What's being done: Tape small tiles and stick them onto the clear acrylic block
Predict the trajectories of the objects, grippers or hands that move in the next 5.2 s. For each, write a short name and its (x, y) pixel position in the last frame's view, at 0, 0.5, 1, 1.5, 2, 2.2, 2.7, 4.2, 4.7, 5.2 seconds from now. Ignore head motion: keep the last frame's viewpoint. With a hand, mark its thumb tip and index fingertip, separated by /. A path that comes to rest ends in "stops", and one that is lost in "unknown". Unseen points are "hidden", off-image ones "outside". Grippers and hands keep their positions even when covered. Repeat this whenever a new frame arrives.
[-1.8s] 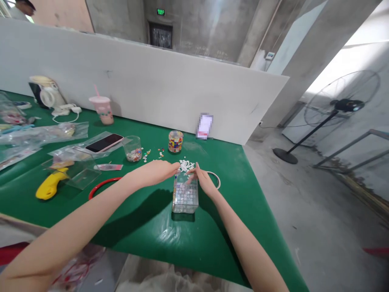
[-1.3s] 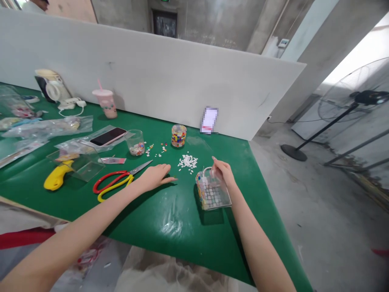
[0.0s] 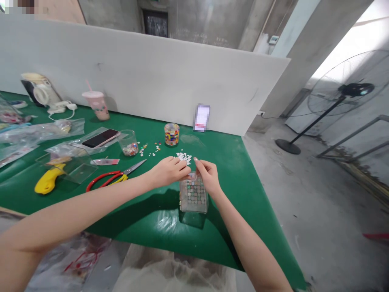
left hand: (190, 174)/(182, 174) (190, 171)/(183, 173) (189, 171)/(188, 168) (189, 171)/(189, 170) (188, 171)/(189, 171) (189, 174)/(188, 168) (188, 172)/(188, 173) (186, 165)/(185, 165) unknown

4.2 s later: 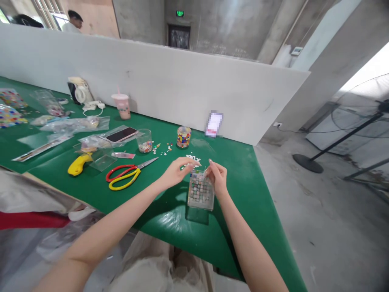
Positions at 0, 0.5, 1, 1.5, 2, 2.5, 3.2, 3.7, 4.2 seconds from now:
clear acrylic block with mosaic tiles: (201, 191) (193, 192) stops
thin white tape roll: (212, 176) (212, 176) (212, 176) (211, 176) (212, 177) (214, 171) (217, 147) (236, 173) (229, 168)
small orange tile: hidden hidden hidden hidden hidden hidden hidden (200, 128) (204, 140)
right hand: (206, 162)/(203, 161) (197, 164)/(195, 162) (195, 165)/(194, 164) (207, 172)/(208, 169) (206, 182)/(209, 177) (207, 172)/(208, 176) (216, 149)/(204, 148) (241, 176)/(226, 170) (238, 164)/(222, 173)

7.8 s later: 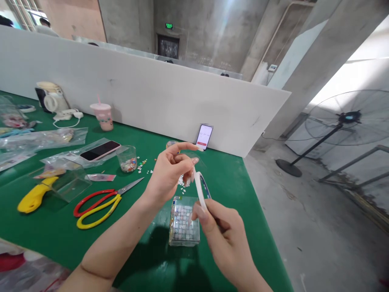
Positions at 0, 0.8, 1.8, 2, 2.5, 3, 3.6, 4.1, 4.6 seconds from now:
thin white tape roll: (203, 193) (224, 190) (210, 190) (205, 191) stops
small orange tile: hidden (199, 178) hidden hidden (227, 200) hidden hidden hidden hidden
left hand: (199, 161)/(198, 150) (205, 166)/(203, 180) (215, 207)/(237, 207) (211, 200)/(231, 198) (218, 194)/(234, 194) (225, 199)/(240, 192) (212, 172)/(199, 188) outside unknown
right hand: (195, 209)/(194, 232) (224, 207)/(211, 217) (204, 183)/(205, 189) (219, 190)/(207, 194) (234, 214)/(228, 196) (239, 206)/(236, 196) (248, 172)/(239, 182) (269, 205)/(277, 255) (202, 232)/(206, 223)

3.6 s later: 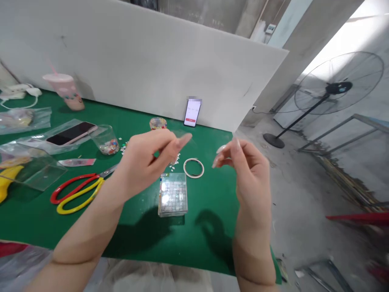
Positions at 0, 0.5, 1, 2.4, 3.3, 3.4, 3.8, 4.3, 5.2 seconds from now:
thin white tape roll: (194, 168) (194, 168) (194, 168) (194, 168) (194, 168) (194, 168) (199, 168) (200, 156) (208, 151)
left hand: (188, 143)/(176, 163) outside unknown
right hand: (230, 140)/(220, 152) (250, 172)/(253, 221) (185, 205)/(190, 196) (191, 200)/(200, 176) (198, 185)/(203, 171) (194, 182)/(202, 169) (185, 171)/(188, 165) (205, 162)/(198, 167) (232, 156)/(216, 169)

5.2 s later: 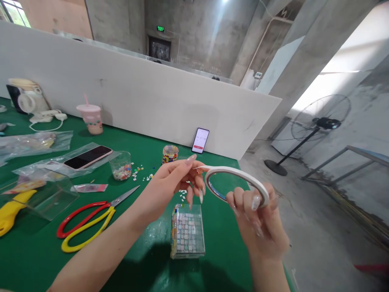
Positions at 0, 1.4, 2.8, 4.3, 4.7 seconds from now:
thin white tape roll: (237, 187) (264, 220) (251, 218) (235, 220) (265, 213)
small orange tile: (199, 170) (207, 187) hidden hidden hidden
left hand: (200, 160)/(210, 176) (209, 171)/(225, 190) (211, 177)/(210, 178) (184, 165)/(178, 152) (155, 136)/(155, 132)
right hand: (271, 198)/(256, 210) (328, 248)/(294, 257) (299, 239)/(277, 248) (281, 243)/(253, 255) (308, 239)/(283, 237)

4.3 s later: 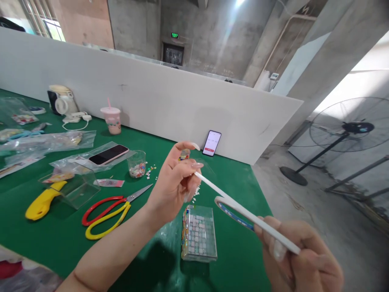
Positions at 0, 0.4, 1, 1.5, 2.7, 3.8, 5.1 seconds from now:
thin white tape roll: (255, 223) (288, 220) (222, 209) hidden hidden hidden hidden
small orange tile: hidden hidden hidden hidden (250, 230) (247, 222) (247, 222)
left hand: (203, 164)/(197, 152) (175, 136)/(175, 132) (213, 171)/(217, 170) (226, 201)/(247, 181) (239, 237)/(240, 262) (238, 227)/(240, 254) (238, 230)/(242, 254)
right hand: (310, 252)/(276, 261) (342, 253)/(309, 247) (214, 200)/(219, 203) (224, 227)/(226, 197) (251, 229)/(238, 212) (247, 218)/(235, 207) (248, 218)/(238, 209)

